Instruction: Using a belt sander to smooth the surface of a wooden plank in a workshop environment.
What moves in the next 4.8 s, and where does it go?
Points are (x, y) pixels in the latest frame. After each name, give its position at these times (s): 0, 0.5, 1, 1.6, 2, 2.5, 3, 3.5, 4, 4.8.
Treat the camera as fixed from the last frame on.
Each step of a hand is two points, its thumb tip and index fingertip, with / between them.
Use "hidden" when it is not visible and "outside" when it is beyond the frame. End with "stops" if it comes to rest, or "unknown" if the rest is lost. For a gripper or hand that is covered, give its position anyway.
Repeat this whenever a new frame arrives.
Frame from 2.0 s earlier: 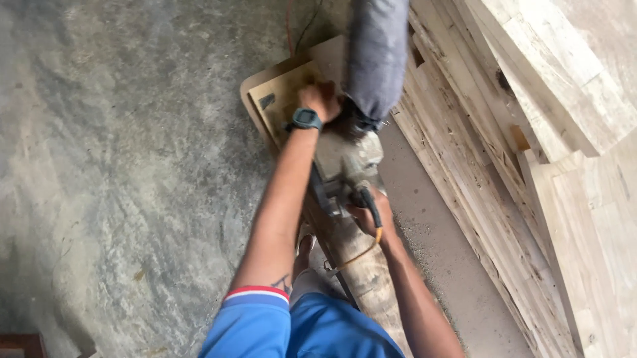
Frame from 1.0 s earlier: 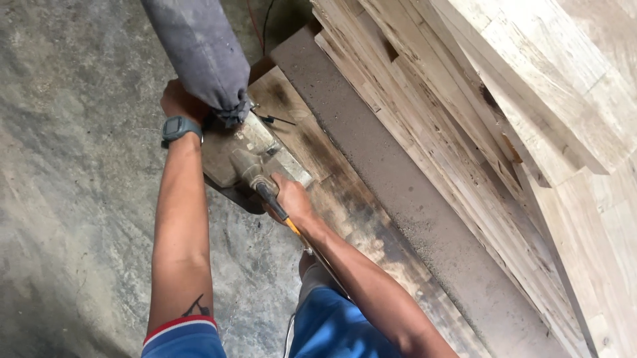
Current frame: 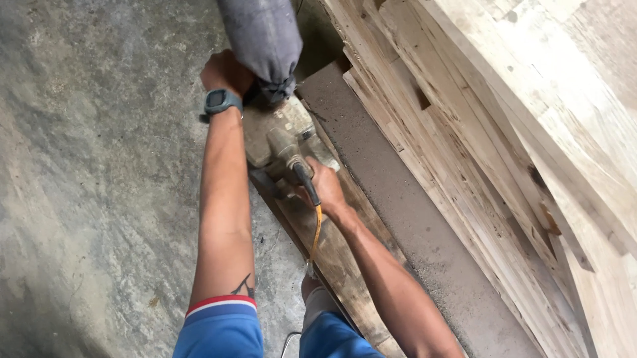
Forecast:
belt sander with grey dust bag: (275, 124) (300, 113) (314, 115) (297, 129) (269, 143) (243, 156) (256, 178) (273, 200) (297, 201) (346, 172)
left hand: (247, 57)/(240, 72) (280, 56)/(268, 53) (296, 54)/(285, 51) (277, 65)/(267, 74) (248, 73)/(241, 83) (205, 90)/(205, 97) (222, 116)/(222, 124) (245, 137)/(242, 146) (274, 133)/(270, 147) (345, 106)/(327, 98)
right hand: (294, 183)/(300, 177) (306, 173)/(317, 153) (318, 176)/(329, 157) (309, 194)/(317, 177) (291, 195)/(290, 186) (268, 210)/(272, 201) (282, 241)/(288, 227) (298, 257)/(304, 244) (314, 258)/(323, 243) (351, 235)/(362, 215)

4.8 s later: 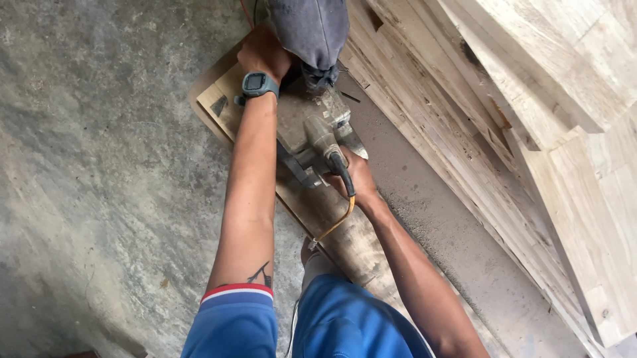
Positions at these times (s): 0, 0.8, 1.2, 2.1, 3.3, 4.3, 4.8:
belt sander with grey dust bag: (309, 111) (339, 142) (363, 186) (287, 87) (358, 174) (307, 111) (261, 80)
left hand: (298, 39)/(279, 33) (316, 73)/(309, 81) (335, 124)/(334, 132) (255, 20)/(242, 29) (323, 117)/(324, 121) (274, 43)/(278, 55) (231, 18)/(222, 19)
right hand: (322, 176)/(331, 155) (353, 203)/(360, 194) (375, 244)/(388, 235) (316, 150)/(314, 129) (377, 232)/(384, 223) (319, 176)/(325, 164) (278, 137)/(282, 128)

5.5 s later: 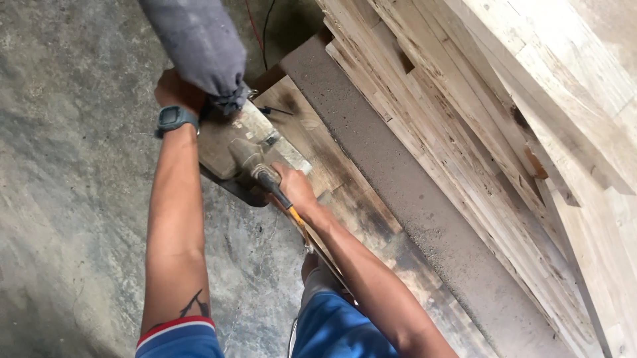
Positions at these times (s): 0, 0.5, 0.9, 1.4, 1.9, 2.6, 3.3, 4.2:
belt sander with grey dust bag: (235, 136) (232, 155) (265, 175) (316, 229) (333, 222) (254, 132) (357, 259) (307, 208)
left hand: (200, 74)/(192, 82) (186, 93)/(188, 101) (226, 116)/(224, 122) (280, 172)/(282, 174) (308, 167)/(297, 155) outside (292, 286)/(296, 276) (283, 161)/(272, 153)
right hand: (269, 186)/(266, 176) (266, 203)/(268, 191) (293, 234)/(296, 214) (357, 267)/(346, 251) (351, 283)/(354, 267) (284, 187)/(282, 173) (374, 312)/(377, 300) (331, 272)/(337, 251)

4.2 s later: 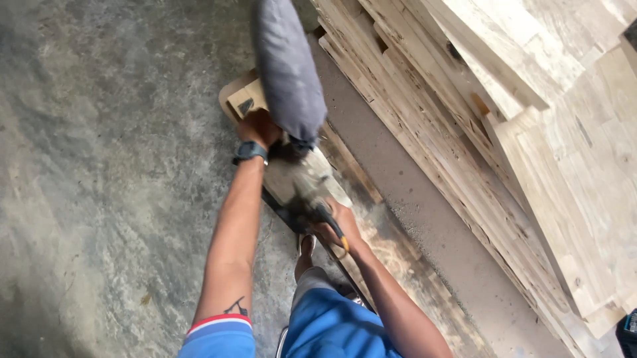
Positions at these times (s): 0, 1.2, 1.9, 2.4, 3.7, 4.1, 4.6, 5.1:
belt sander with grey dust bag: (297, 171) (277, 142) (307, 103) (332, 127) (345, 151) (317, 112) (335, 133) (323, 149)
left hand: (278, 132)/(269, 126) (256, 84)/(252, 95) (293, 50)/(281, 57) (319, 70)/(307, 71) (320, 104)/(314, 106) (290, 58)/(286, 61) (307, 80)/(304, 87) (300, 95)/(296, 98)
right hand: (315, 225)/(321, 208) (295, 198)/(303, 183) (319, 150)/(324, 139) (347, 175)/(350, 167) (358, 200)/(366, 196) (333, 163)/(342, 153) (348, 185)/(356, 178) (333, 198)/(338, 186)

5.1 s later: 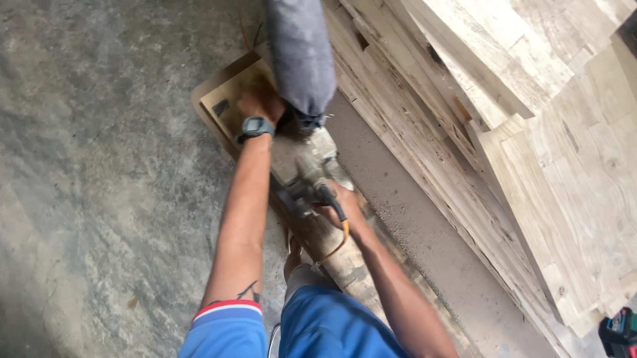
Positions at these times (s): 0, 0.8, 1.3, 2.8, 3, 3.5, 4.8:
belt sander with grey dust bag: (303, 152) (241, 157) (235, 151) (298, 129) (286, 132) (253, 139) (295, 186)
left hand: (277, 95)/(273, 97) (208, 99)/(204, 106) (202, 95)/(199, 103) (275, 64)/(273, 71) (265, 71)/(258, 79) (227, 71)/(225, 86) (274, 136)/(265, 146)
right hand: (314, 205)/(319, 192) (266, 211)/(270, 197) (260, 206)/(266, 193) (310, 175)/(315, 172) (304, 185)/(304, 174) (275, 195)/(280, 180) (319, 248)/(322, 232)

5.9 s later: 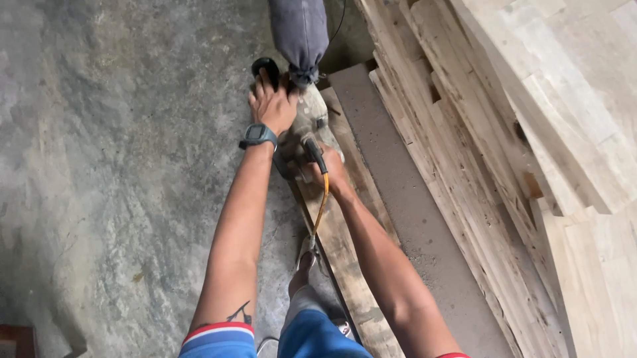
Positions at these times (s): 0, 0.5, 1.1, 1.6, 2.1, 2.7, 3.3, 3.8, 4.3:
belt sander with grey dust bag: (297, 113) (329, 168) (356, 240) (316, 174) (332, 148) (362, 147) (335, 156) (296, 150) (282, 128)
left hand: (298, 87)/(285, 73) (331, 151)/(317, 133) (337, 208)/(336, 182) (305, 119)/(299, 121) (321, 91)/(313, 92) (355, 88)/(348, 88) (329, 93)/(321, 98) (282, 93)/(276, 97) (263, 75)/(258, 82)
right hand: (309, 166)/(311, 158) (331, 219)/(336, 211) (356, 296)/(364, 287) (322, 233)/(329, 207) (340, 195)/(344, 191) (361, 203)/(367, 191) (342, 210)/(344, 206) (305, 211)/(312, 195) (298, 185)/(304, 175)

